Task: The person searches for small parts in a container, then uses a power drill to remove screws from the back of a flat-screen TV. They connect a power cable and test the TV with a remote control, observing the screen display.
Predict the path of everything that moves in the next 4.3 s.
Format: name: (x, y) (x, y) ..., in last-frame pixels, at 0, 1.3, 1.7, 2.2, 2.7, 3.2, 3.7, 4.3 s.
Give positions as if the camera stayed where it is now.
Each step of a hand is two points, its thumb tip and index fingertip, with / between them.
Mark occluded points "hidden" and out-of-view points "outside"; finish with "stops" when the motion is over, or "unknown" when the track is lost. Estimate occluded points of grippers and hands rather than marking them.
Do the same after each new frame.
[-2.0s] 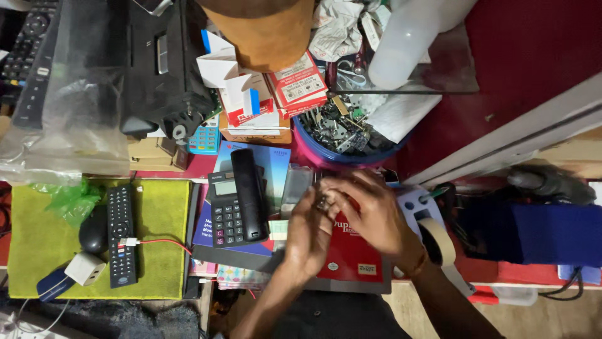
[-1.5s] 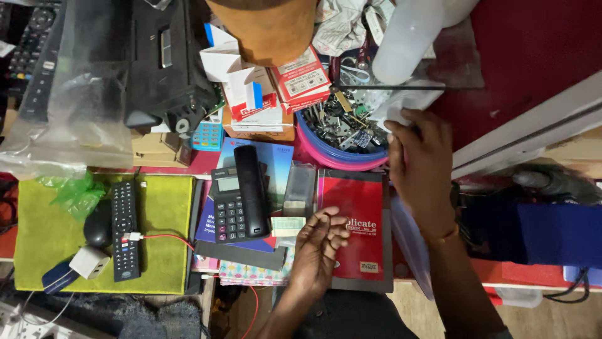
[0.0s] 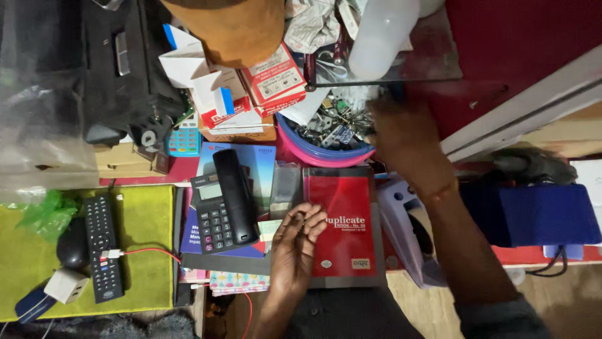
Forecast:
small metal screw: hidden hidden hidden hidden hidden hidden (341, 151) (327, 179)
left hand: (298, 217)/(308, 207) (296, 218)/(308, 208) (297, 218)/(308, 208) (300, 220)/(312, 213) (304, 220)/(315, 211) (302, 221)/(314, 213) (300, 210)/(312, 203) (306, 197)/(313, 190)
right hand: (368, 141)/(366, 108) (353, 78)/(360, 66) (378, 100)/(370, 96) (372, 116)/(370, 120) (366, 122)/(366, 120) (360, 126)/(361, 125) (351, 153)/(342, 144) (337, 181)/(323, 171)

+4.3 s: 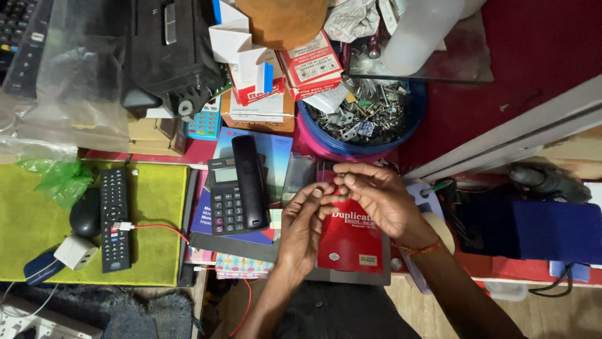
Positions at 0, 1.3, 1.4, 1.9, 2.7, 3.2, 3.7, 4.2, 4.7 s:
small metal screw: (340, 176) (319, 210) (321, 214) (331, 220) stops
left hand: (318, 192)/(325, 186) (312, 205)/(312, 200) (313, 207)/(320, 199) (329, 208)/(340, 204) (328, 208)/(338, 205) stops
right hand: (350, 179)/(337, 169) (377, 180)/(371, 166) (406, 153)/(397, 132) (399, 103)/(400, 105) (381, 109)/(383, 110) (377, 114)/(377, 114) (376, 102)/(380, 92) (379, 108)/(373, 105) (377, 94)/(362, 96)

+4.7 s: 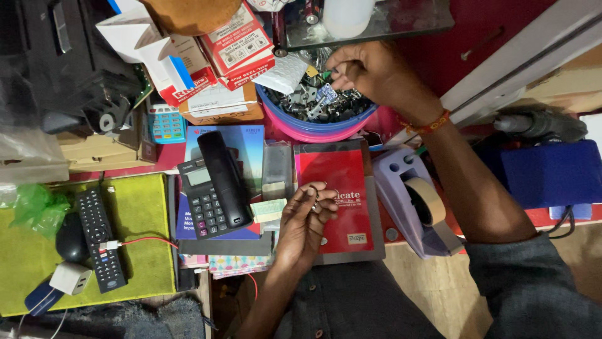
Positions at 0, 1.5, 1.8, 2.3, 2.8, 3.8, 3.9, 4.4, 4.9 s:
small metal screw: (316, 202) hidden hidden hidden hidden outside outside outside outside
left hand: (310, 191)/(322, 186) (259, 319)/(265, 299) outside outside outside outside outside outside outside
right hand: (346, 61)/(331, 66) (272, 303)/(265, 299) outside outside outside outside outside outside outside

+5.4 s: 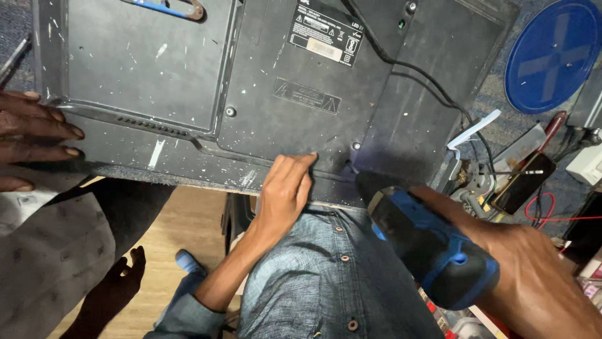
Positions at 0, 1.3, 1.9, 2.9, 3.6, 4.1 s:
blue and black cordless drill: (428, 242) outside outside outside stops
black TV power cord: (428, 79) (428, 79) (428, 79) (384, 52) (523, 165) (510, 126)
left hand: (306, 172)/(311, 154) (318, 153)/(313, 134) (305, 149)/(299, 133) (310, 151)/(307, 133) outside outside
right hand: (431, 270)/(430, 196) (562, 30)/outside outside (437, 216)/(456, 214) outside (551, 129)/(549, 114)

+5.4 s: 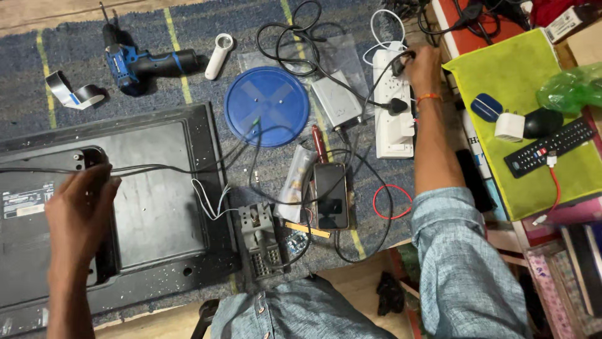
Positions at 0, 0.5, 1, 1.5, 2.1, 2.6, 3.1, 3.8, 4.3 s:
black electrical plug: (400, 64) (397, 76) hidden hidden hidden hidden hidden hidden hidden
left hand: (117, 180)/(107, 170) (120, 227)/(113, 218) (152, 261)/(148, 253) (88, 315)/(88, 309) outside outside outside outside outside
right hand: (404, 55)/(404, 48) (399, 68)/(399, 62) unknown

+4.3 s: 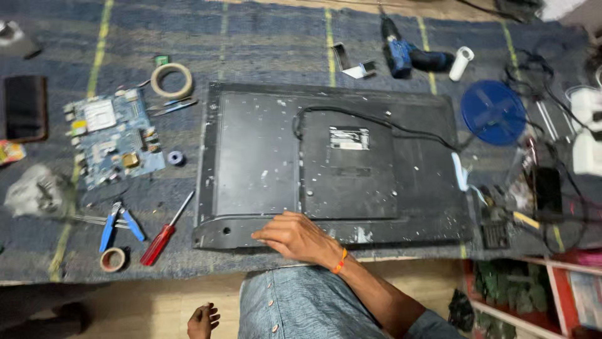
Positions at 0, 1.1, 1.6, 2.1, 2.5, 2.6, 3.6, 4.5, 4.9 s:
left hand: (211, 286)/(218, 287) (250, 334)/(255, 331) outside outside outside outside outside outside outside
right hand: (266, 243)/(256, 235) (246, 289)/(228, 290) outside outside outside outside outside outside outside

